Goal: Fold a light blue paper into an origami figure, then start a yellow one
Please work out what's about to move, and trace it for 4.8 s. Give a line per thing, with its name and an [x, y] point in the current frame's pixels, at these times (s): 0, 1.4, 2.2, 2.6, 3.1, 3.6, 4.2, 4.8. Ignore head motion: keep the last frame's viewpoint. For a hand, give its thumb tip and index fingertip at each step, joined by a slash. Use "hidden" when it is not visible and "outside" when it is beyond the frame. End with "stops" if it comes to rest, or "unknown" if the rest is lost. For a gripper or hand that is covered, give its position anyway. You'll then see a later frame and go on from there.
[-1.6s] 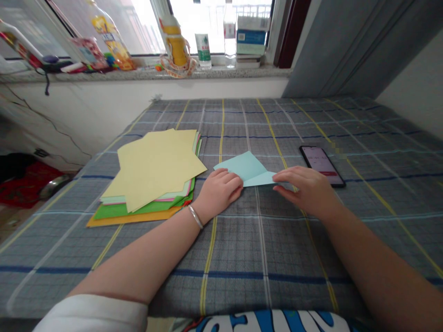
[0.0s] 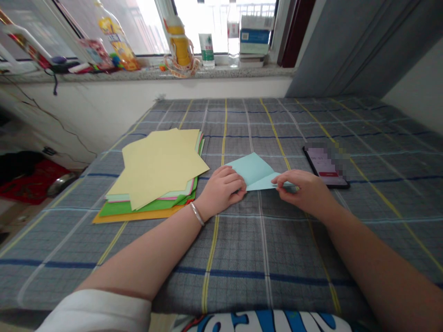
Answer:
light blue paper: [253, 172] [249, 167] [257, 180] [231, 151] [250, 164] [256, 170] [262, 186] [264, 187]
left hand: [245, 189]/[244, 193] [240, 182]/[238, 184] [236, 183]/[251, 176] [226, 164]/[233, 160] [238, 170]/[242, 166] [237, 176]/[219, 150] [255, 206]/[264, 192] [260, 186]/[259, 170]
right hand: [282, 189]/[280, 190] [287, 183]/[286, 183] [276, 188]/[271, 167] [275, 179]/[282, 157] [275, 174]/[269, 166] [283, 173]/[281, 175] [284, 184]/[289, 189] [281, 185]/[288, 187]

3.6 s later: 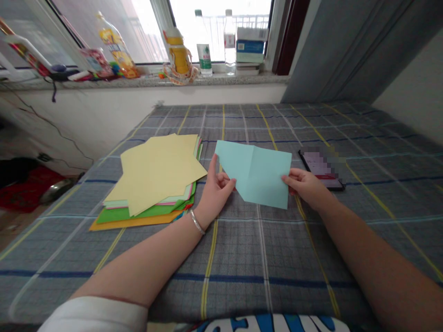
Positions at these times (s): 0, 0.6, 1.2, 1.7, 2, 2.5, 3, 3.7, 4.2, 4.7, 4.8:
light blue paper: [253, 174] [260, 190] [262, 190] [262, 191] [258, 192] [257, 192] [258, 193] [254, 192] stops
left hand: [235, 180]/[217, 155] [253, 209]/[262, 195] [258, 189]/[257, 174] [260, 208]/[258, 184] [251, 216]/[248, 191] [246, 208]/[242, 186] [249, 206]/[242, 182] [249, 214]/[247, 185] unknown
right hand: [280, 176]/[278, 179] [281, 188]/[286, 192] [279, 188]/[285, 190] [279, 188]/[288, 192] [279, 190]/[284, 187] [287, 189]/[279, 188] [291, 196]/[271, 188] [275, 212]/[262, 212] [265, 196]/[273, 199] [263, 195]/[270, 198] [262, 195]/[270, 197]

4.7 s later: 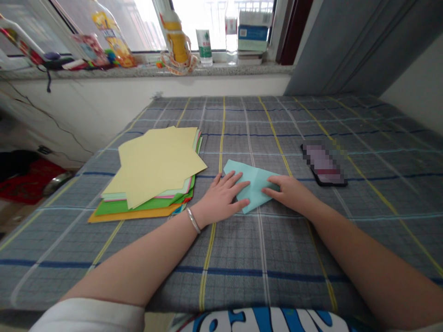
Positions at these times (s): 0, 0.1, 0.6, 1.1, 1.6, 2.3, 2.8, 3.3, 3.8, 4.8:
left hand: [249, 201]/[250, 183] [250, 203]/[249, 183] [249, 206]/[249, 183] [251, 212]/[249, 183] [250, 213]/[249, 183] [246, 202]/[249, 183] [249, 208]/[250, 183] [243, 214]/[250, 184] [250, 204]/[250, 182] [257, 206]/[259, 185]

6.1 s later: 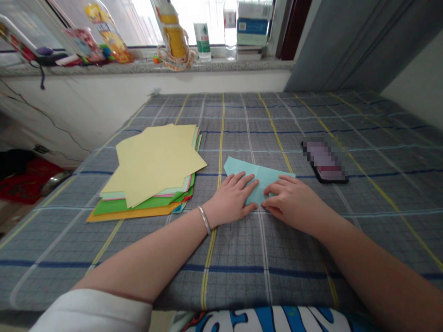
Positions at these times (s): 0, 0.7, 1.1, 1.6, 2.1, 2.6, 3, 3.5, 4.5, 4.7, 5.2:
light blue paper: [261, 181] [262, 181] [261, 182] [259, 183] [259, 183] [258, 183] [256, 179] [255, 174] [252, 172] stops
left hand: [257, 207]/[258, 182] [254, 208]/[258, 182] [253, 208]/[257, 183] [249, 208]/[251, 182] [245, 209]/[252, 185] [237, 209]/[249, 185] [241, 212]/[256, 189] [248, 202]/[249, 197] [249, 189]/[245, 190] [246, 187]/[244, 189] [242, 180]/[239, 183]
right hand: [268, 206]/[267, 210] [278, 201]/[278, 205] [288, 198]/[290, 204] [289, 196]/[292, 201] [290, 193]/[295, 198] [286, 195]/[298, 195] [264, 201]/[259, 199] [263, 192]/[264, 193] [273, 183]/[270, 186] [280, 180]/[277, 182] [290, 175]/[288, 178]

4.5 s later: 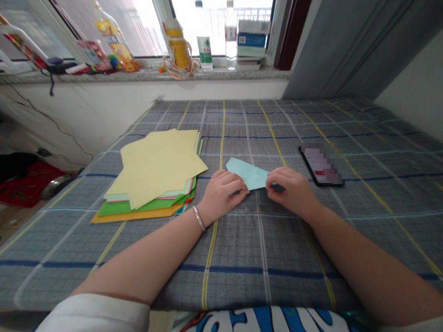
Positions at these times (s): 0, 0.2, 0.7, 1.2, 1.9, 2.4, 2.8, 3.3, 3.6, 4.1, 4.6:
left hand: [248, 191]/[245, 193] [246, 189]/[244, 191] [242, 183]/[239, 185] [239, 181]/[237, 184] [252, 194]/[249, 195] [249, 197]/[244, 196] [247, 198]/[243, 196] [248, 202]/[245, 195] [241, 195]/[235, 195] [224, 190]/[233, 186] [240, 198]/[243, 192]
right hand: [272, 186]/[269, 188] [279, 183]/[276, 185] [288, 178]/[286, 181] [298, 174]/[298, 176] [257, 192]/[257, 194] [258, 191]/[259, 195] [259, 192]/[259, 196] [259, 195]/[259, 197] [269, 181]/[267, 186] [274, 180]/[271, 174] [273, 182]/[267, 177]

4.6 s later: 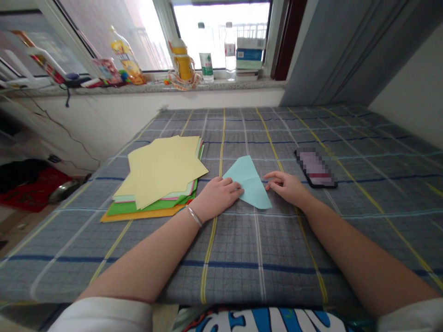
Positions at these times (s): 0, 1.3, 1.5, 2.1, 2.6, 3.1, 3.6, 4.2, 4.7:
light blue paper: [248, 183] [247, 192] [246, 196] [254, 195] [252, 195] stops
left hand: [238, 199]/[241, 194] [230, 188]/[237, 185] [233, 189]/[241, 184] [239, 199]/[244, 189] [246, 218]/[249, 194] [247, 218]/[250, 195] [245, 211]/[245, 200] [238, 203]/[244, 198] [237, 202]/[238, 201]
right hand: [270, 184]/[264, 180] [270, 177]/[266, 176] [269, 182]/[269, 187] [277, 185]/[283, 192] [264, 206]/[257, 194] [261, 212]/[249, 195] [261, 210]/[252, 202] [267, 204]/[255, 198] [273, 201]/[266, 198]

